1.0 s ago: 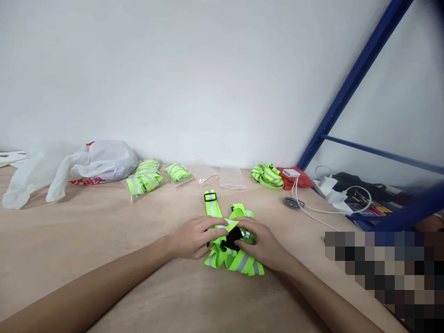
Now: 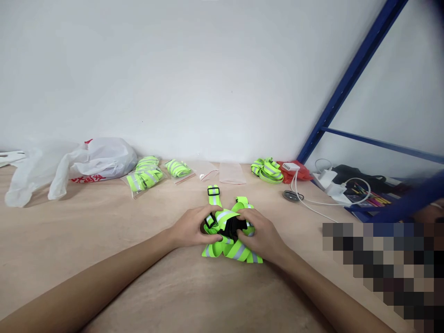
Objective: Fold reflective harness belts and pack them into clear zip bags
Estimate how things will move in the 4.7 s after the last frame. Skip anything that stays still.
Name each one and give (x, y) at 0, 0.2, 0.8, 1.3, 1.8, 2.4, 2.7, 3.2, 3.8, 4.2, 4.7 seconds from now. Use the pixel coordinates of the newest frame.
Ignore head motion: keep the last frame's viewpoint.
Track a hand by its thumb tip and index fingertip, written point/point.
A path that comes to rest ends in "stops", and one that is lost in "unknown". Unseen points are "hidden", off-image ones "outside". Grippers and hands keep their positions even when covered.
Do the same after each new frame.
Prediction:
neon green reflective harness belt: (230, 231) (230, 230) (230, 231) (229, 233) (233, 233) (229, 228) (233, 218) (228, 221) (227, 222) (226, 228) (230, 210)
left hand: (221, 237)/(223, 211) (219, 237)/(223, 212) (215, 238)/(228, 212) (210, 237)/(226, 216) (210, 239)/(225, 218) (210, 207)/(209, 204) (207, 199)/(205, 195) (212, 208)/(213, 200) (201, 201)/(208, 188) (219, 247)/(222, 202) (232, 235)/(227, 195)
right hand: (241, 228)/(237, 221) (242, 228)/(238, 223) (240, 227)/(233, 219) (240, 229)/(232, 221) (244, 233)/(236, 225) (253, 216)/(254, 210) (269, 199)/(268, 197) (259, 198)/(261, 188) (256, 203)/(250, 190) (236, 251)/(232, 205) (217, 228)/(212, 211)

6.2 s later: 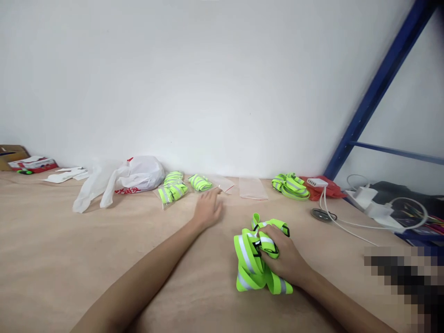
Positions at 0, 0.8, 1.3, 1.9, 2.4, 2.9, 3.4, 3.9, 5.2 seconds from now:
neon green reflective harness belt: (262, 257) (291, 171) (281, 180) (277, 177) stops
neon green reflective harness belt: (200, 183) (200, 183) (203, 183) (196, 180) (194, 181) (199, 181) (191, 178) (223, 179) (273, 227)
clear zip bag: (201, 184) (201, 184) (205, 184) (196, 181) (195, 181) (200, 182) (192, 180) (221, 181) (270, 229)
clear zip bag: (253, 189) (253, 189) (253, 189) (253, 189) (246, 189) (240, 189) (242, 187) (247, 187) (247, 187)
left hand: (222, 203)/(223, 193) (202, 195)/(200, 190) (204, 194)/(203, 198) (196, 185)/(196, 189) (203, 189)/(205, 191) (206, 191)/(208, 193) (200, 186)/(203, 189) (231, 198)/(235, 197) (255, 224)/(251, 236)
right hand: (264, 248)/(258, 242) (283, 164)/(288, 156) (269, 176)/(281, 172) (262, 182)/(264, 162) unknown

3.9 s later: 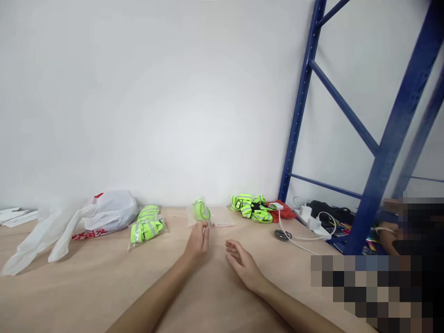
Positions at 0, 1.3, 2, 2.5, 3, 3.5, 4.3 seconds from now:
neon green reflective harness belt: (201, 211) (244, 251) (240, 253) (234, 246) stops
clear zip bag: (199, 213) (241, 254) (242, 259) (234, 249) (235, 249) (241, 256) (239, 253)
left hand: (209, 228)/(212, 227) (229, 250)/(227, 263) (238, 267)/(239, 275) (236, 268)/(242, 275) (236, 273)/(238, 279) (239, 277)/(238, 285) (241, 277)/(240, 286)
right hand: (227, 255)/(225, 244) (252, 239)/(250, 236) (245, 251)/(248, 248) (241, 270)/(244, 273) (244, 273)/(244, 273) (255, 253)/(251, 256) (244, 270)/(237, 250)

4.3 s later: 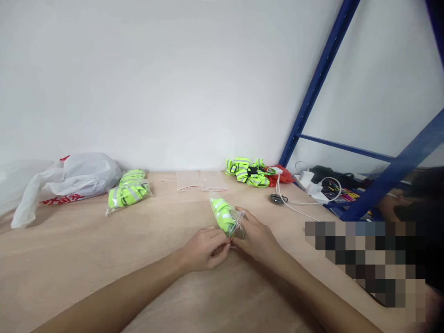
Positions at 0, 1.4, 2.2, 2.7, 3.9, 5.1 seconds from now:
clear zip bag: (228, 219) (231, 211) (229, 214) (230, 213) (186, 172) (177, 180)
left hand: (227, 245)/(226, 253) (210, 214)/(210, 204) (215, 211)/(214, 206) (205, 202)/(210, 206) (179, 149)/(180, 149) (211, 225)/(212, 217)
right hand: (232, 235)/(227, 215) (233, 216)/(229, 207) (233, 219)/(227, 206) (238, 213)/(232, 203) (238, 210)/(232, 206) (235, 223)/(233, 205)

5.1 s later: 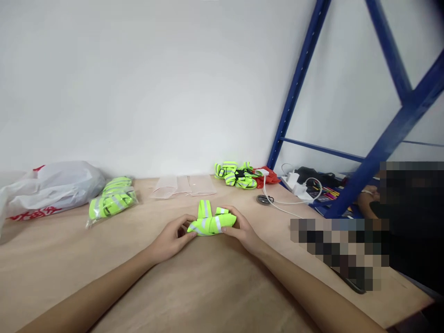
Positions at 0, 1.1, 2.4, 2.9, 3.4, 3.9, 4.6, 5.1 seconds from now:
neon green reflective harness belt: (212, 221) (203, 215) (221, 225) (222, 226) (215, 227) (213, 226) (212, 220) (207, 222)
left hand: (198, 232)/(199, 223) (185, 216)/(181, 214) (202, 249)/(210, 230) (193, 241)/(202, 244) (198, 249)/(200, 243) (197, 241)/(200, 230) (189, 222)/(181, 224) (191, 223)/(192, 221)
right hand: (221, 227)/(219, 209) (213, 238)/(216, 238) (238, 204)/(235, 211) (248, 194)/(245, 198) (234, 206)/(236, 219) (214, 242)/(212, 241) (209, 239)/(216, 246) (212, 247)/(209, 236)

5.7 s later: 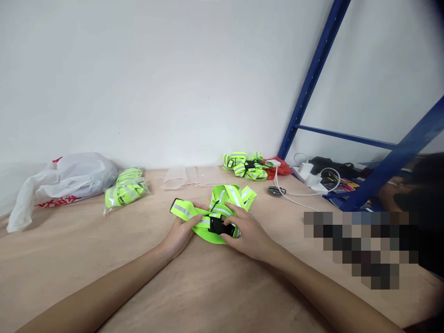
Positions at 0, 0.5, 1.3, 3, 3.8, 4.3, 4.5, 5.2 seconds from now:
neon green reflective harness belt: (216, 213) (217, 213) (215, 215) (223, 230) (229, 233) (226, 245) (226, 245) (209, 233)
left hand: (204, 213)/(203, 208) (210, 227)/(209, 210) (210, 236)/(212, 216) (201, 237)/(205, 237) (214, 228)/(210, 203) (229, 266)/(220, 207) (227, 254)/(220, 209) (215, 233)/(210, 207)
right hand: (224, 235)/(225, 229) (229, 231)/(226, 226) (228, 234)/(222, 228) (278, 182)/(275, 183) (241, 204)/(239, 195) (221, 239)/(212, 231) (221, 237)/(214, 235) (222, 258)/(218, 203)

